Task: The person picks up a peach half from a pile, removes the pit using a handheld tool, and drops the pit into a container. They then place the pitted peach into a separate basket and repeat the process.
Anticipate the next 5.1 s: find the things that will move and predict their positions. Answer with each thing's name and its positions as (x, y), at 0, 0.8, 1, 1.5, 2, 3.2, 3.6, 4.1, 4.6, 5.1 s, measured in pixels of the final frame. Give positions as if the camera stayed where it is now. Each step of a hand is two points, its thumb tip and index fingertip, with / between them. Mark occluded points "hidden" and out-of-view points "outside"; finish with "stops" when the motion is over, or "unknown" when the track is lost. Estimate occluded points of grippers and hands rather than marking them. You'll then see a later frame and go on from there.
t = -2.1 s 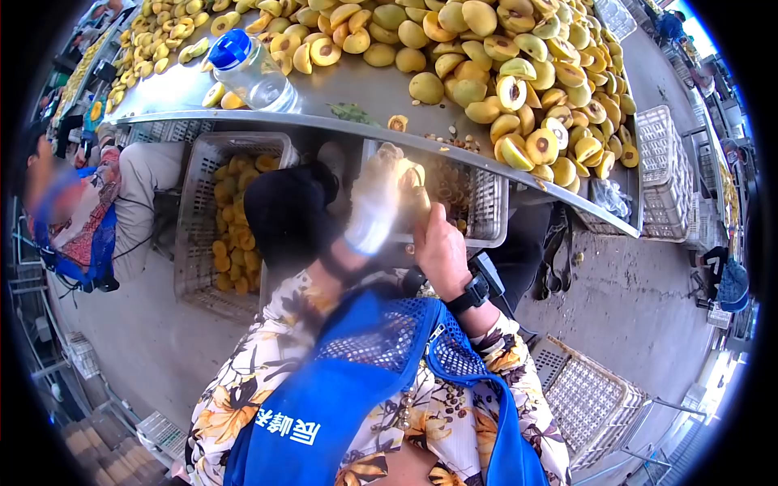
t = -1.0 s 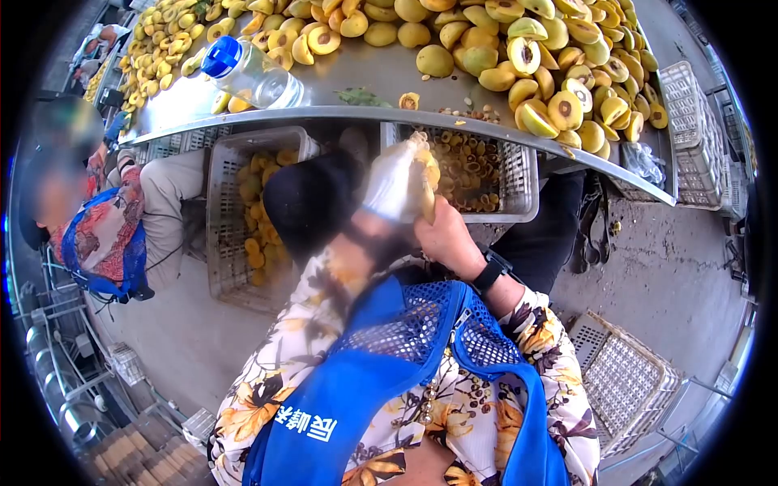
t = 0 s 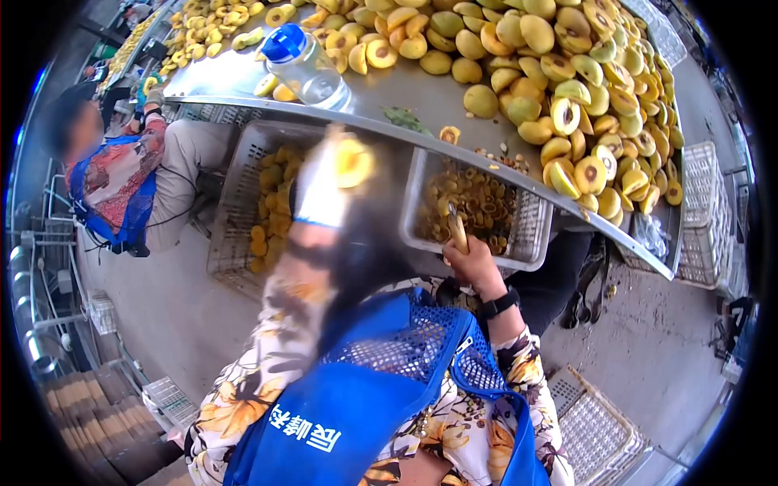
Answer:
wooden-handled pitting tool: (457, 230) (485, 220) (484, 188) (523, 162) (479, 195) (460, 216) (457, 219) (480, 218) (438, 227) (479, 174)
yellow peach half: hidden hidden hidden (488, 161) (461, 168) (474, 182) (473, 187) (432, 164) hidden hidden
yellow peach half: hidden hidden hidden (362, 68) (362, 68) (362, 68) (362, 68) (362, 68) (368, 42) (441, 137)
left hand: (334, 129)/(352, 140) (392, 53)/(389, 47) (398, 63)/(397, 55) (475, 141)/(482, 136) (457, 148)/(460, 143) (464, 149)/(471, 157) (470, 159)/(481, 166) (408, 124)/(429, 137) (380, 57)/(379, 50) (441, 125)/(442, 112)
right hand: (448, 247)/(452, 248) (471, 230)/(473, 230) (469, 198)/(478, 189) (496, 168)/(498, 154) (471, 217)/(481, 204) (445, 229)/(456, 214) (440, 234)/(441, 227) (458, 242)/(454, 234) (432, 247)/(438, 239) (455, 183)/(482, 159)

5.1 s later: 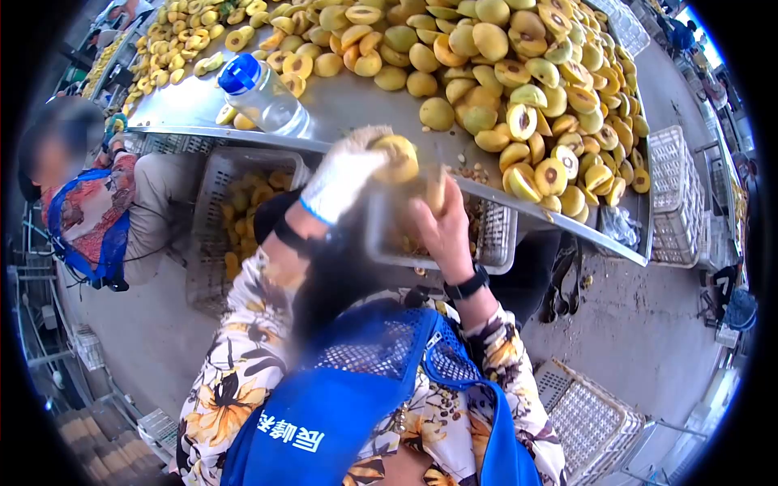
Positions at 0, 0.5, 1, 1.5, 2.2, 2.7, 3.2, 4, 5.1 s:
wooden-handled pitting tool: (435, 192) (428, 217) (421, 228) (410, 243) (415, 247) (417, 244) (425, 240) (500, 221) (426, 241)
yellow peach half: (395, 159) (411, 197) (418, 200) (410, 213) (420, 215) (430, 211) hidden hidden hidden
yellow peach half: (521, 183) (521, 183) (521, 183) (521, 183) (521, 183) (521, 183) (521, 183) (474, 222) (410, 211)
left hand: (394, 149)/(395, 134) (393, 168)/(407, 171) (406, 186)/(413, 182) (399, 184)/(408, 193) (419, 189)/(425, 193) (420, 186)/(429, 188) (296, 138)/(281, 128) (467, 241)/(486, 196) (398, 188)/(409, 192)
right hand: (412, 204)/(437, 176) (421, 234)/(433, 224) (414, 252)/(427, 248) (401, 256)/(412, 252) (401, 260)/(407, 254) (402, 264)/(400, 258) (422, 264)/(431, 261) (489, 233)/(476, 224) (421, 263)/(433, 250)

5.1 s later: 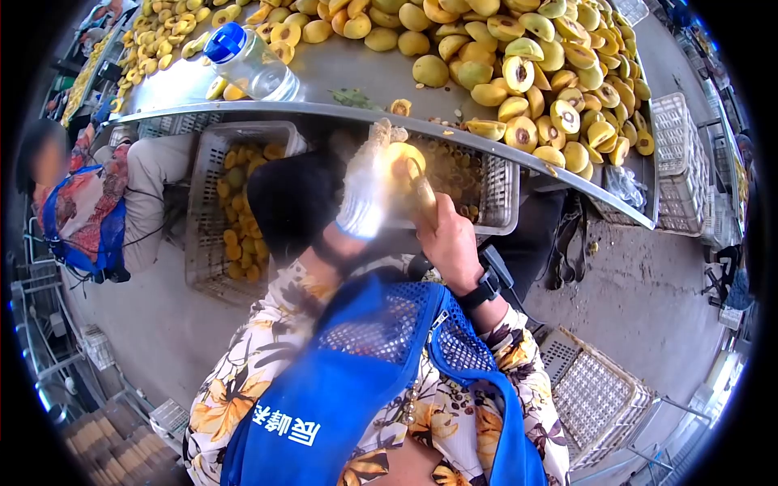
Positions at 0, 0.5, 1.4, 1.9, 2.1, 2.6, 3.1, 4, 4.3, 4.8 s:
wooden-handled pitting tool: (423, 194) (421, 211) (441, 201) (446, 194) (458, 201) (514, 174) (442, 182) (419, 203) (411, 210) (415, 213)
yellow peach half: (485, 129) (485, 129) (485, 129) (485, 129) (485, 129) (475, 143) (412, 158) (417, 168) (410, 172) (418, 175)
left hand: (389, 137)/(402, 143) (415, 134)/(426, 150) (406, 135)/(421, 144) (296, 126)/(276, 118) (477, 127)/(455, 111) (467, 165)/(489, 135) (403, 146)/(402, 133) (410, 146)/(420, 141) (400, 148)/(412, 144) (413, 149)/(424, 146)
right hand: (418, 217)/(430, 203) (415, 225)/(426, 217) (420, 224)/(412, 217) (431, 213)/(431, 214) (443, 216)/(443, 216) (506, 178)/(491, 168) (434, 200)/(444, 190) (415, 228)/(428, 221) (404, 231)/(416, 225) (400, 232)/(406, 225)

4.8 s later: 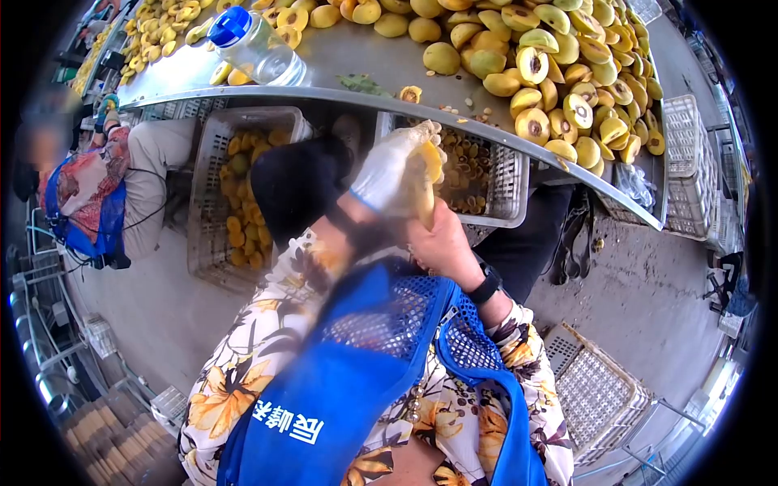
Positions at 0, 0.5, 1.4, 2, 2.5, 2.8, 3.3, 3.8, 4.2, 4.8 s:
wooden-handled pitting tool: (425, 200) (425, 202) (418, 212) (444, 196) (489, 205) (549, 183) (470, 163) (454, 178) (454, 174) (440, 190)
yellow peach half: (430, 162) (433, 165) (431, 175) (256, 148) hidden hidden hidden hidden hidden hidden
yellow peach half: (532, 64) (532, 64) (532, 64) (532, 64) (539, 61) (524, 78) (443, 134) (454, 140) (455, 140) (445, 151)
left hand: (426, 134)/(437, 133) (438, 142)/(443, 146) (429, 143)/(436, 145) (254, 112)/(246, 117) (546, 62)/(518, 56) (531, 79)/(508, 70) (427, 106)/(436, 104) (450, 117)/(458, 115) (445, 115)/(450, 113) (435, 118)/(449, 122)
right hand: (410, 219)/(416, 212) (411, 227)/(411, 219) (403, 232)/(403, 224) (428, 211)/(433, 210) (471, 217)/(473, 218) (524, 185)/(532, 179) (456, 174)/(469, 167) (448, 202)/(461, 195) (446, 202)/(458, 195) (428, 209)/(438, 203)

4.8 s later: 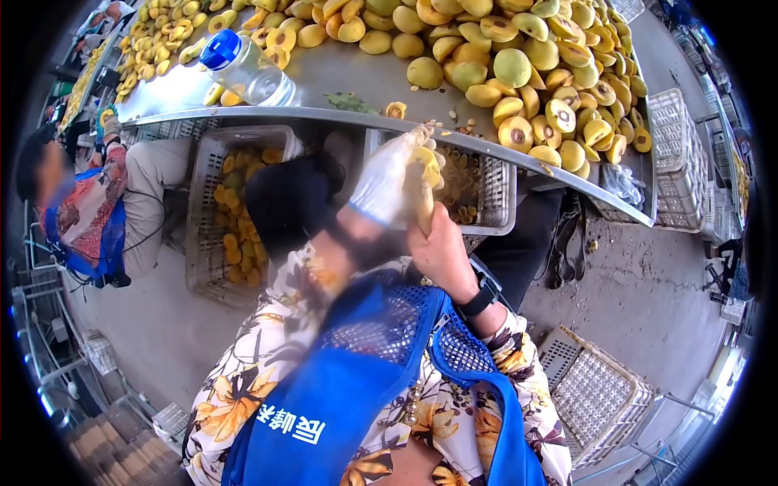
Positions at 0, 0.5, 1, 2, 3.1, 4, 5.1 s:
wooden-handled pitting tool: (424, 204) (426, 207) (426, 211) (502, 172) (450, 201) (431, 205) (438, 202)
yellow peach half: (515, 135) (515, 135) (515, 135) (477, 160) (446, 165) (436, 166) (323, 148)
left hand: (415, 135)/(430, 137) (426, 131)/(438, 141) (322, 110)/(311, 101) (459, 163)/(463, 133) (441, 151)/(445, 129) (434, 154)/(437, 149) (307, 115)/(324, 123)
right hand: (413, 223)/(423, 216) (411, 232)/(409, 224) (421, 228)/(429, 224) (481, 171)/(479, 163) (439, 218)/(448, 213) (416, 225)/(415, 215) (425, 220)/(426, 212)

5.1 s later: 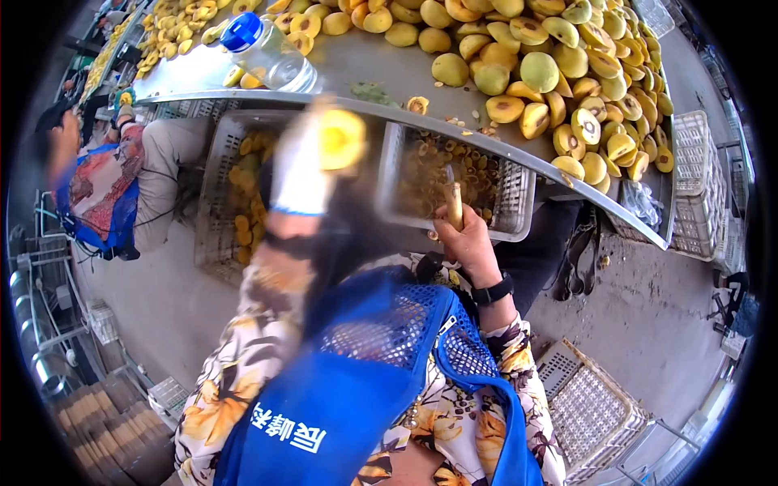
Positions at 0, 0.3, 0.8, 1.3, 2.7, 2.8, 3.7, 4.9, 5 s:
wooden-handled pitting tool: (453, 203) (457, 194) (535, 217) (497, 165) (467, 194) (453, 206) (523, 187) (490, 175) (488, 186)
yellow peach half: (504, 108) (504, 108) (508, 101) (463, 155) (419, 155) (366, 145) hidden hidden hidden
yellow peach half: hidden hidden hidden hidden (472, 105) (472, 105) (499, 125) (427, 168) (419, 160)
left hand: (326, 104)/(343, 113) (345, 99)/(328, 91) (516, 113)/(509, 110) (447, 148)/(452, 121) (404, 122)/(419, 130) (349, 116)/(364, 118) (509, 141)/(505, 124) (423, 135)/(445, 140) (407, 121)/(430, 125)
right hand: (439, 220)/(441, 212) (442, 211)/(446, 205) (512, 222)/(513, 216) (470, 165)/(467, 160) (456, 217)/(438, 212) (436, 225)/(432, 222) (498, 191)/(518, 176) (467, 182)/(481, 187) (466, 192)/(482, 192)

